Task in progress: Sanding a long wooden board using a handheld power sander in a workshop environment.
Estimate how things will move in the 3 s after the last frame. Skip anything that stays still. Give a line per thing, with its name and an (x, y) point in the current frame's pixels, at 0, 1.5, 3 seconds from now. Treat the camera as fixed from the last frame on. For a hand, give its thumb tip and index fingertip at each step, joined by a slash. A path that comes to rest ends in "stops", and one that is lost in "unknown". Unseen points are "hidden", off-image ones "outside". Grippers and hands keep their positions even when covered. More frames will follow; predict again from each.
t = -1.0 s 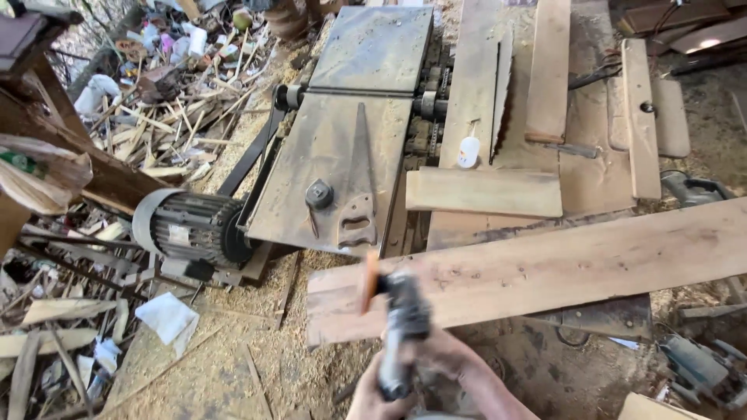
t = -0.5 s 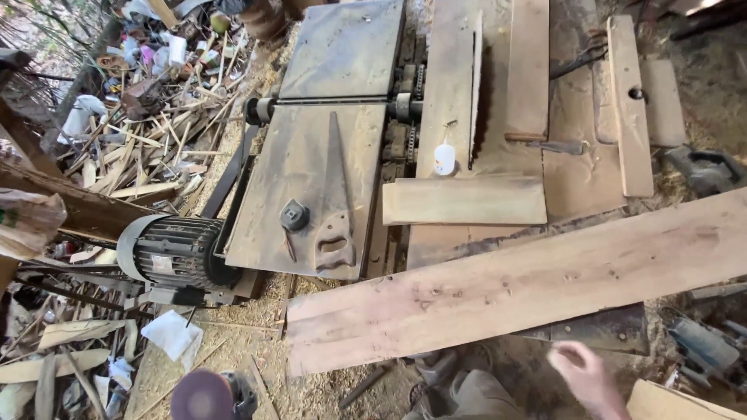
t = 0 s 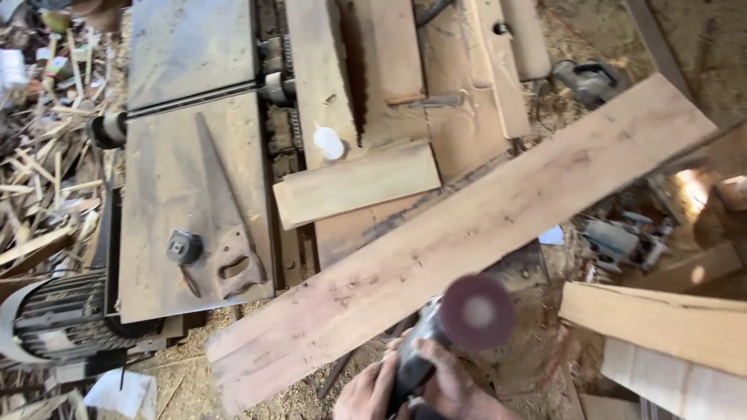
handheld power sander with round disc: (434, 338) (625, 355) (145, 226)
left hand: (407, 399)/(394, 355) outside (159, 274)/(149, 257)
right hand: (415, 348)/(402, 336) (629, 342)/(597, 346) (465, 303)/(428, 262)

